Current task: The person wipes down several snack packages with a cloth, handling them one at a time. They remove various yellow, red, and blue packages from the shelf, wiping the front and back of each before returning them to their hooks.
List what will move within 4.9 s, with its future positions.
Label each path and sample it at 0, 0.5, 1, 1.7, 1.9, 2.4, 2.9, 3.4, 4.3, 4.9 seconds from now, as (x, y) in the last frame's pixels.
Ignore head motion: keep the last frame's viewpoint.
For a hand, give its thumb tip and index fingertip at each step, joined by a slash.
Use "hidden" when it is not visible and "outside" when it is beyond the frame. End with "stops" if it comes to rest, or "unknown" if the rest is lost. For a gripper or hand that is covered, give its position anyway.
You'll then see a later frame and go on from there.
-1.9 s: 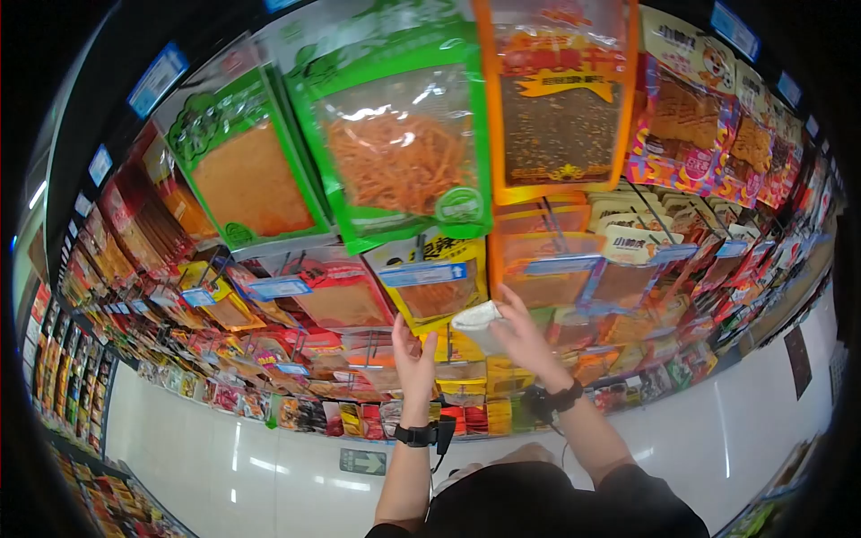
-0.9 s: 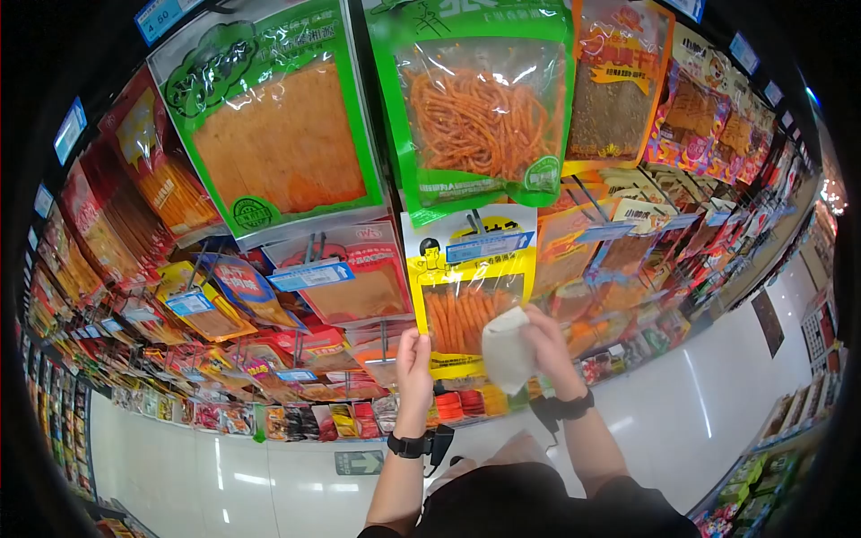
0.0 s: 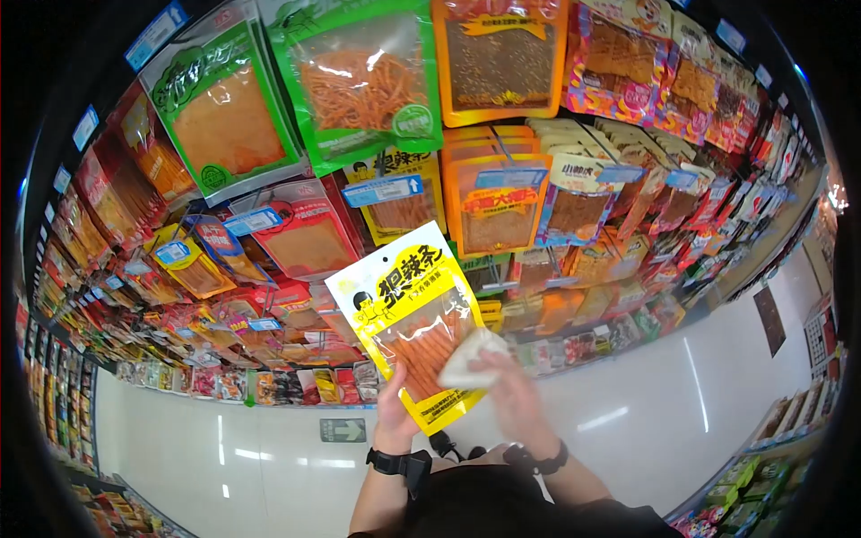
white cloth: (471, 360) (466, 387) (426, 347) (338, 348) (375, 309) (411, 279) (404, 267) (367, 300) (450, 310) (497, 281)
yellow and white snack package: (414, 328) (415, 346) (387, 322) (350, 300) (358, 309) (392, 305) (418, 314) (406, 311) (416, 301) (410, 289)
left hand: (397, 361)/(424, 342) (393, 387)/(429, 363) (352, 356)/(393, 332) (305, 314)/(355, 309) (341, 337)/(368, 325) (405, 349)/(406, 327) (429, 360)/(429, 344) (413, 362)/(416, 350) (407, 326)/(417, 314) (407, 332)/(408, 312)
right hand: (494, 383)/(484, 362) (491, 415)/(475, 406) (451, 373)/(439, 359) (353, 378)/(335, 369) (390, 337)/(383, 315) (431, 306)/(419, 290) (431, 294)/(416, 282) (393, 320)/(380, 312) (447, 320)/(439, 305) (506, 302)/(498, 281)

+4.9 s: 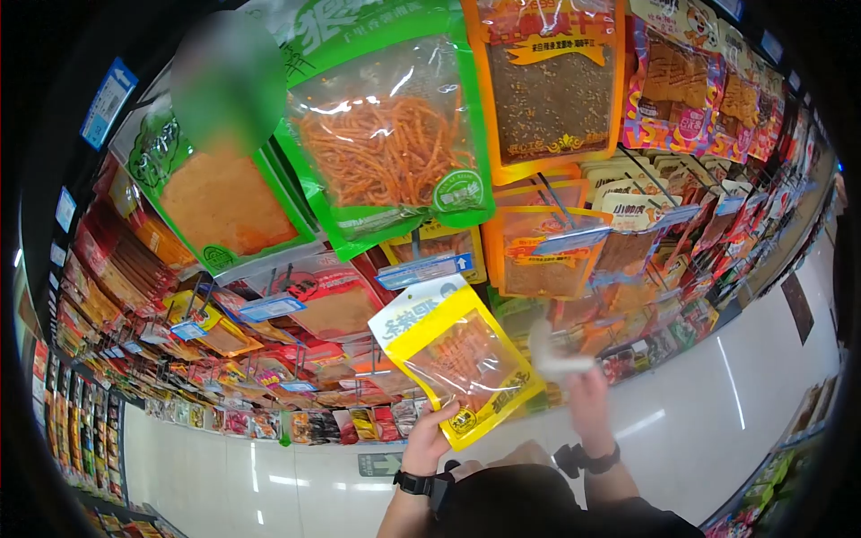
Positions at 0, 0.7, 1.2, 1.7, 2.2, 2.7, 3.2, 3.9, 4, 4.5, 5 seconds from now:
white cloth: (554, 354) (467, 394) (451, 400) (454, 393) (435, 395) (436, 356) (480, 366) (527, 380) (533, 374) (475, 375) (417, 346)
yellow and white snack package: (457, 360) (428, 365) (439, 365) (452, 366) (464, 369) (452, 384) (435, 363) (471, 378) (466, 363) (449, 340) (444, 338)
left hand: (457, 406)/(456, 382) (410, 383)/(437, 368) (400, 382)/(443, 369) (480, 426)/(478, 393) (473, 427)/(477, 406) (454, 438)/(459, 409) (441, 403)/(449, 376) (470, 397)/(454, 378) (467, 396)/(453, 375) (451, 383)/(429, 362) (442, 382)/(418, 361)
right hand: (565, 375)/(556, 354) (485, 421)/(474, 414) (473, 423)/(459, 418) (488, 406)/(472, 394) (465, 414)/(445, 412) (455, 390)/(434, 376) (501, 386)/(489, 370) (539, 381)/(523, 363) (547, 380)/(533, 359) (514, 361)/(497, 319) (448, 338)/(426, 300)

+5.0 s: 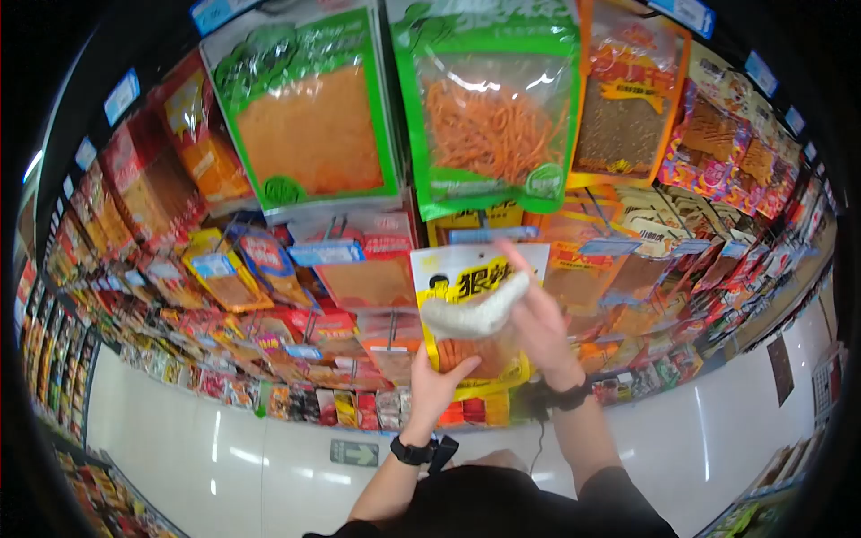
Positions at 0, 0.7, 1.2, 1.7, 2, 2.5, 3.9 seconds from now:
white cloth: (476, 311) (480, 311) (479, 311) (479, 312) (479, 313) (480, 345) (401, 315)
yellow and white snack package: (476, 320) (480, 303) (481, 302) (483, 300) (483, 300) (479, 268) (479, 268)
right hand: (507, 306)/(492, 270) (512, 299)/(488, 265) (509, 301)/(485, 266) (508, 302)/(486, 269) (509, 303)/(487, 273) (504, 337)/(485, 316) (403, 316)/(408, 300)

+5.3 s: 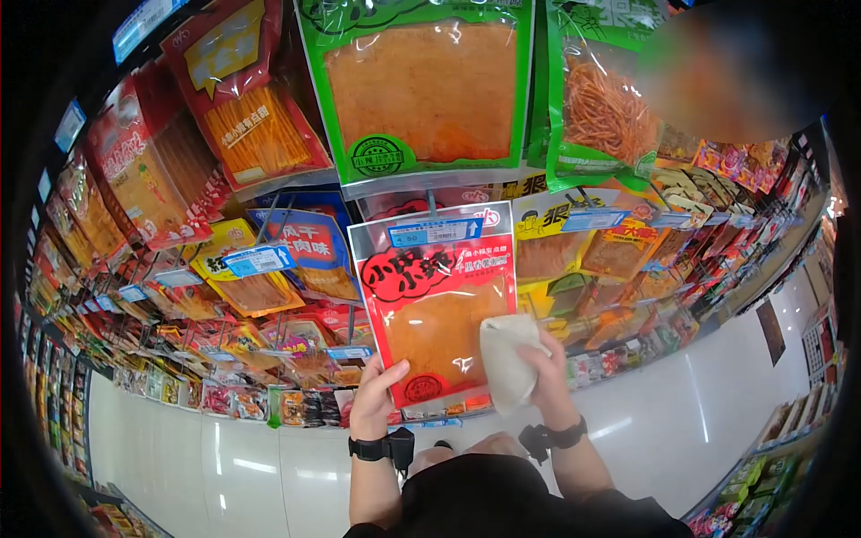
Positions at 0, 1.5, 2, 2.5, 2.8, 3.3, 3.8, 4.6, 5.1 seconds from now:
white cloth: (510, 360) (499, 440) (401, 434) (382, 410) (463, 354) (471, 352) (455, 366) (451, 358) (455, 337)
red snack package: (437, 307) (477, 371) (412, 350) (380, 333) (400, 345) (420, 349) (434, 359) (420, 370) hidden
left hand: (404, 363)/(409, 341) (474, 426)/(478, 407) (408, 419)/(414, 397) (383, 397)/(409, 386) (366, 386)/(412, 367) (388, 384)/(430, 371) (373, 404)/(431, 388) (379, 394)/(419, 373) unknown
right hand: (520, 349)/(515, 329) (519, 464)/(510, 460) (422, 456)/(409, 446) (400, 437)/(389, 423) (471, 389)/(465, 371) (479, 389)/(471, 373) (470, 397)/(469, 379) (468, 385)/(463, 374) (465, 362)/(463, 347)

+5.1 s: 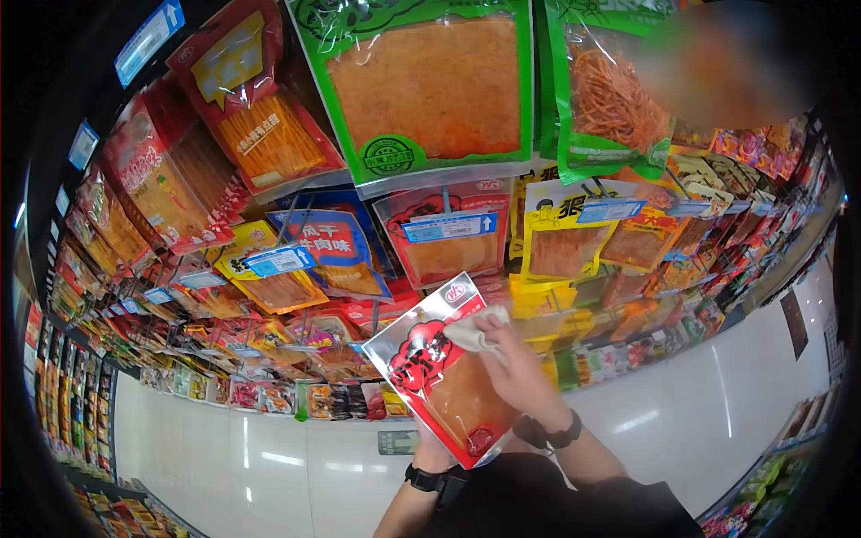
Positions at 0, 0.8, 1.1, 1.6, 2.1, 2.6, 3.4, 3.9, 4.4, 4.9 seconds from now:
white cloth: (474, 331) (442, 334) (444, 396) (507, 361) (563, 325) (502, 373) (437, 424) (444, 367) (454, 311) (467, 384)
red snack package: hidden hidden (448, 388) (479, 352) (495, 366) (438, 373) (425, 356) (444, 361) (452, 375) (415, 352)
right hand: (484, 355)/(482, 340) (455, 356)/(447, 340) (463, 416)/(441, 399) (509, 392)/(497, 374) (574, 339)/(561, 318) (521, 394)/(511, 376) (471, 438)/(448, 433) (461, 397)/(445, 383) (460, 338)/(452, 315) (486, 411)/(460, 392)

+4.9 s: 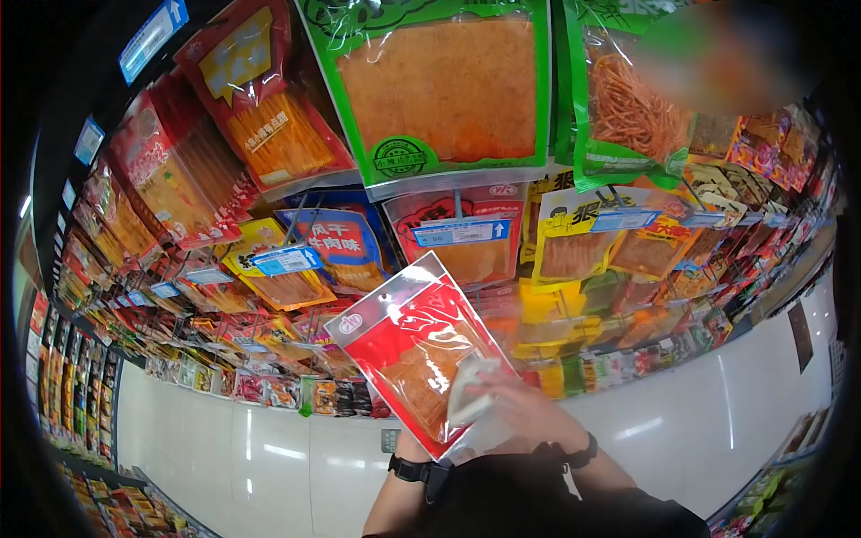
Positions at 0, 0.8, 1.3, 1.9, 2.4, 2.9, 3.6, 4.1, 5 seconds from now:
white cloth: (472, 390) (572, 341) (482, 316) (481, 310) (482, 313) (479, 316) (467, 352) (386, 321) (357, 305)
red snack package: (421, 358) (483, 350) (455, 312) (462, 299) (467, 293) (466, 286) (459, 252) stops
blue price tag: (463, 233) (463, 233) (463, 233) (458, 207) (458, 206) (459, 206) (460, 233) stops
left hand: (454, 400)/(456, 378) (451, 376)/(440, 363) (435, 348)/(423, 333) (437, 341)/(426, 326) (438, 332)/(426, 315) (438, 323)/(427, 310) (415, 354)/(390, 346) (341, 321)/(337, 307) (325, 289)/(319, 274)
right hand: (491, 418)/(465, 399) (581, 343)/(566, 318) (523, 296)/(483, 265) (522, 296)/(477, 285) (521, 297)/(469, 276) (515, 305)/(461, 271) (491, 349)/(460, 337) (394, 322)/(386, 302) (364, 305)/(363, 287)

